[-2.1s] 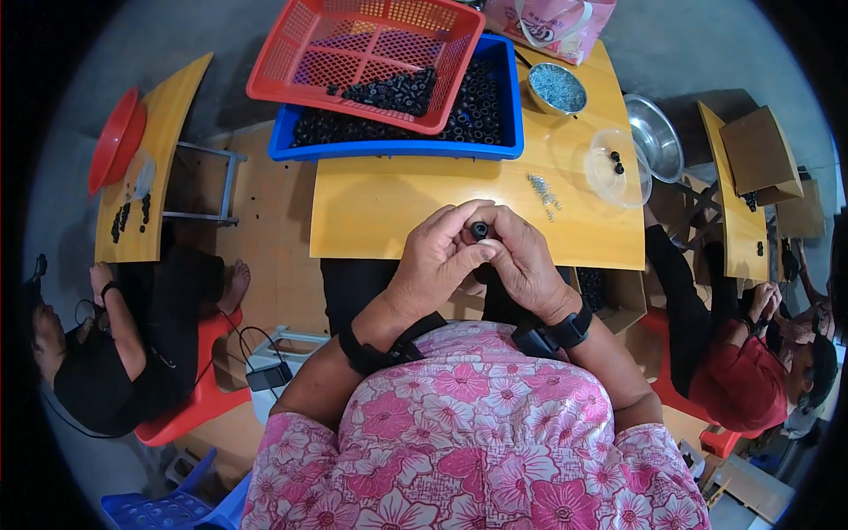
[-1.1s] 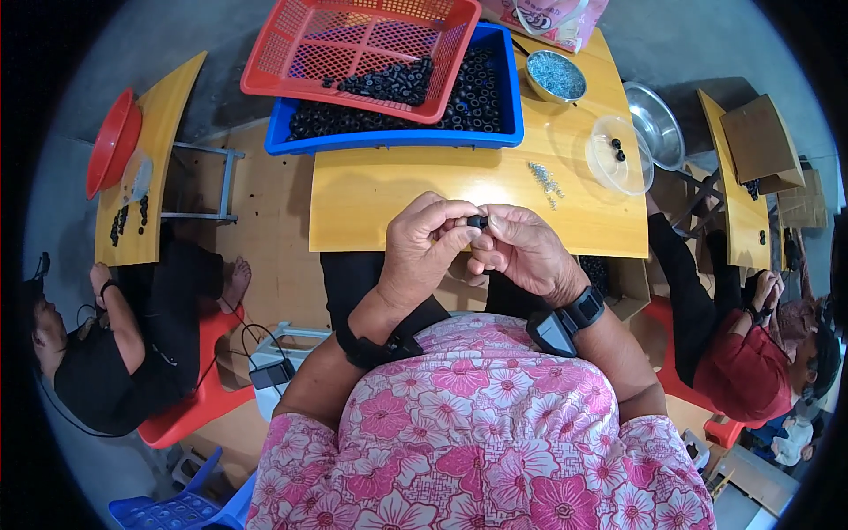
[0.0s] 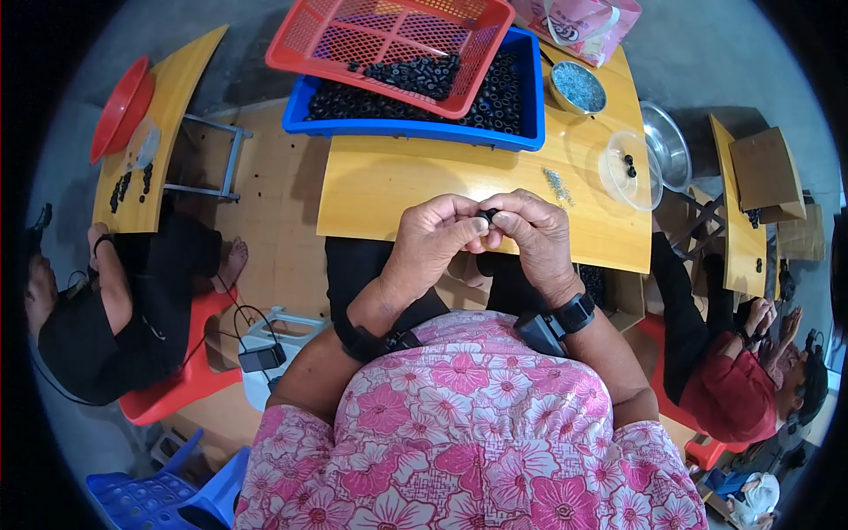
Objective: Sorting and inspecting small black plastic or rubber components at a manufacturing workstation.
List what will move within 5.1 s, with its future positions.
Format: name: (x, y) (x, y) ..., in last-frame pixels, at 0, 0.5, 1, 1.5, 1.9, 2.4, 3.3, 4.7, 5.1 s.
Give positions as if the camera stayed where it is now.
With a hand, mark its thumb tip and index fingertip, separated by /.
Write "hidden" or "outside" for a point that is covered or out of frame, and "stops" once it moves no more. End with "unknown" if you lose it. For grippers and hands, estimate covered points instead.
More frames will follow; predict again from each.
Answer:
small black wheel-like component: (488, 216) (484, 213) (485, 213) (479, 215) (479, 218) (475, 217) (474, 215) (491, 205) (492, 198)
left hand: (479, 222)/(486, 217) (476, 222)/(483, 216) (478, 221)/(485, 214) (474, 223)/(478, 210) (473, 226)/(476, 212) (466, 226)/(473, 204) (484, 235)/(481, 195) (477, 213)/(486, 187) (480, 207)/(486, 189)
right hand: (496, 215)/(485, 209) (494, 214)/(484, 207) (495, 217)/(485, 203) (497, 210)/(485, 199) (493, 216)/(475, 223) (489, 218)/(470, 216) (478, 226)/(471, 211) (508, 204)/(482, 206) (512, 191)/(486, 201)

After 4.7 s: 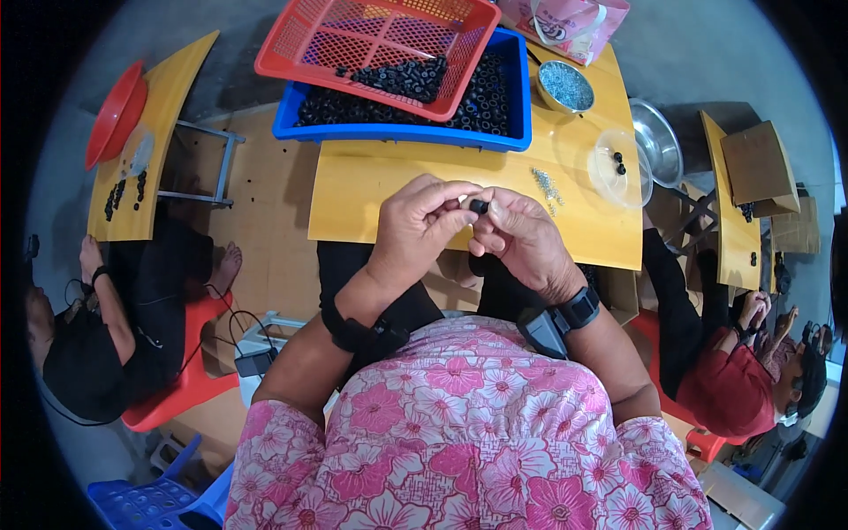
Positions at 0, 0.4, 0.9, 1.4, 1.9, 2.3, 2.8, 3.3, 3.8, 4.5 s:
small black wheel-like component: (478, 207) (479, 200) (469, 203) (472, 208) (468, 206) (468, 206) (463, 208) stops
left hand: (465, 216)/(473, 189) (467, 210)/(474, 191) (460, 211)/(462, 198) (464, 211)/(474, 208) (460, 211)/(470, 205) (458, 213)/(465, 206) (455, 215)/(461, 208) (453, 215)/(456, 198) stops
right hand: (495, 206)/(470, 208) (499, 193)/(473, 203) (483, 197)/(467, 192) (483, 203)/(471, 196) (481, 204)/(472, 197) (478, 206)/(466, 197) (475, 203)/(461, 198) (480, 203)/(460, 203) (479, 207)/(455, 212) (465, 217)/(452, 216)

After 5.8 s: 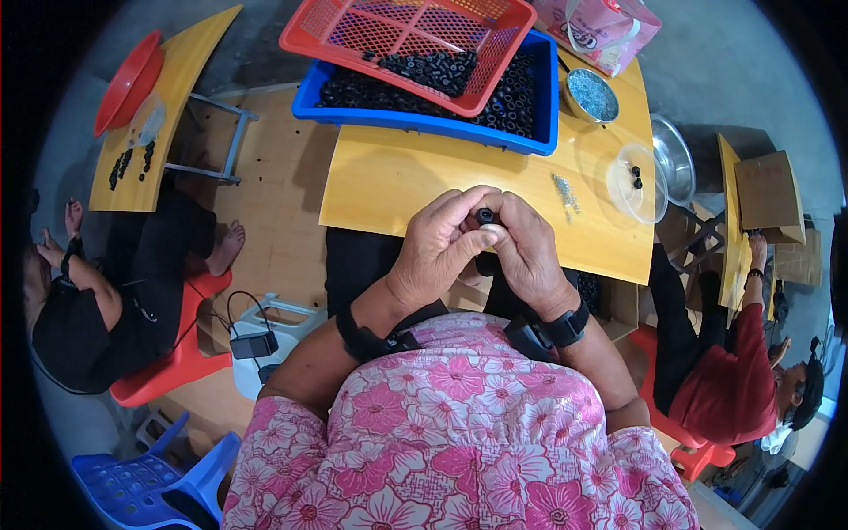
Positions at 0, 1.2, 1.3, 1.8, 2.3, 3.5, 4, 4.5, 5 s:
left hand: (499, 236)/(497, 197) (479, 219)/(480, 216) (478, 220)/(479, 219) (476, 220)/(478, 216) (473, 220)/(475, 215) (474, 232)/(481, 203) (492, 238)/(491, 194) (488, 229)/(488, 190) (486, 226)/(487, 194)
right hand: (486, 226)/(482, 205) (492, 213)/(481, 202) (490, 214)/(480, 207) (494, 212)/(483, 206) (489, 214)/(478, 205) (486, 220)/(469, 220) (482, 229)/(475, 210) (482, 223)/(475, 205) (481, 221)/(472, 203)

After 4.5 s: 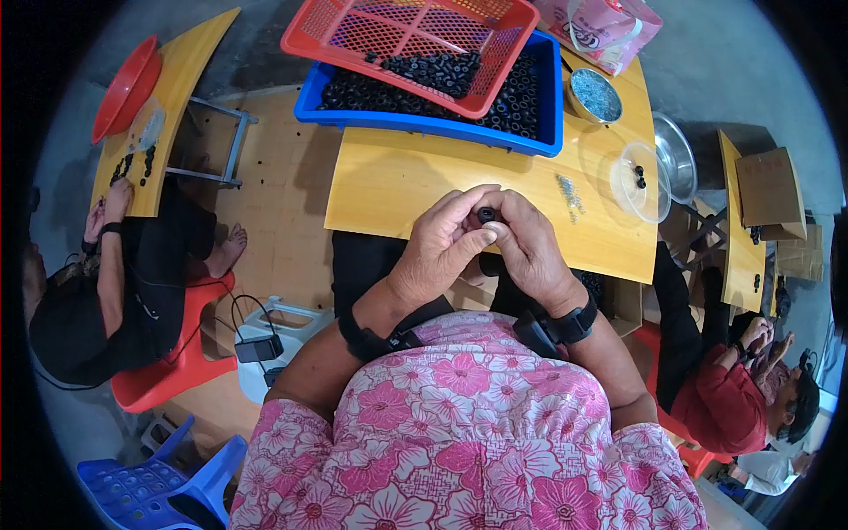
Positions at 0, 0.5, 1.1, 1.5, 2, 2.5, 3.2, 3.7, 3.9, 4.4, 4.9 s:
small black wheel-like component: (486, 215) (483, 213) (488, 207) (484, 224) (485, 257) (488, 270) (488, 269) (486, 261) stops
left hand: (494, 231)/(493, 191) (492, 228)/(492, 195) (484, 216)/(488, 198) (476, 229)/(477, 226) (477, 266)/(480, 257) (480, 279)/(484, 266) (478, 276)/(481, 263) (476, 268)/(480, 258) (480, 270)/(483, 258) (483, 270)/(488, 253) (487, 277)/(488, 237)
right hand: (488, 225)/(481, 207) (487, 223)/(478, 205) (504, 199)/(487, 210) (493, 225)/(481, 219) (498, 255)/(485, 249) (503, 270)/(490, 261) (501, 271)/(491, 263) (498, 263)/(484, 249) (504, 258)/(491, 246) (506, 260)/(490, 273) (492, 269)/(483, 266)

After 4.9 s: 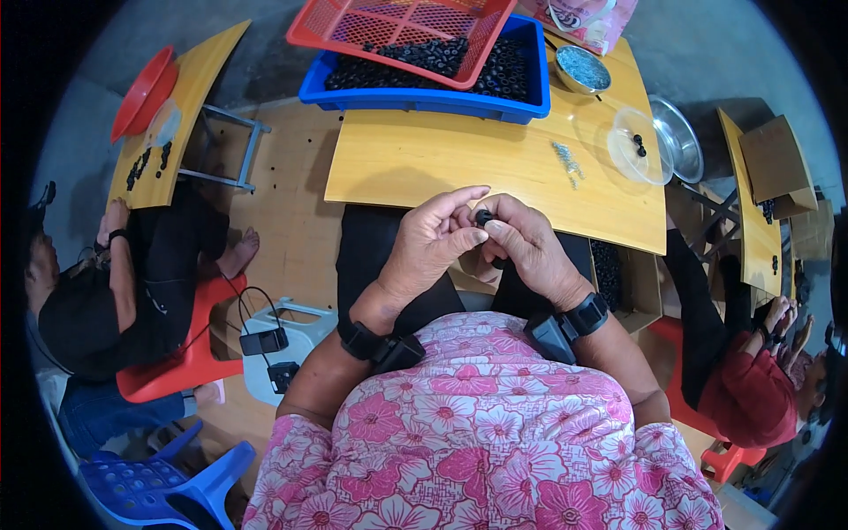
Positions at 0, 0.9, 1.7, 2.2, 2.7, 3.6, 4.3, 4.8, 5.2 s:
small black wheel-like component: (484, 217) (484, 215) (491, 190) (483, 177) (473, 180) stops
left hand: (485, 237)/(484, 198) (493, 230)/(498, 199) (487, 188)/(496, 174) (479, 181)/(490, 164) (477, 183)/(480, 170) (477, 189)/(482, 166) (477, 186)/(481, 157) (481, 188)/(481, 163) (476, 186)/(481, 170)
right hand: (487, 224)/(480, 225) (487, 225)/(480, 211) (494, 203)/(482, 177) (486, 190)/(483, 168) (484, 189)/(473, 173) (483, 186)/(479, 177) (478, 187)/(492, 184) stops

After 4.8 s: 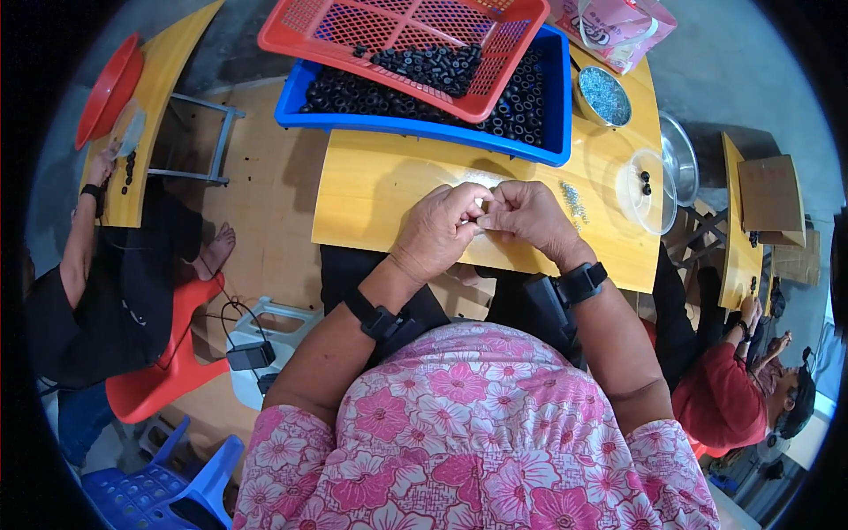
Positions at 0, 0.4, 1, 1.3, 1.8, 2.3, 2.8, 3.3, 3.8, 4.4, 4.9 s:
right hand: (479, 222)/(496, 220) (478, 221)/(496, 221) (484, 224)/(497, 221) (489, 236)/(492, 223) (484, 236)/(488, 223) (486, 234)/(486, 212) (482, 225)/(485, 204) (478, 223)/(484, 202) (490, 230)/(497, 220) (500, 224)/(499, 221) (499, 225)/(497, 214)

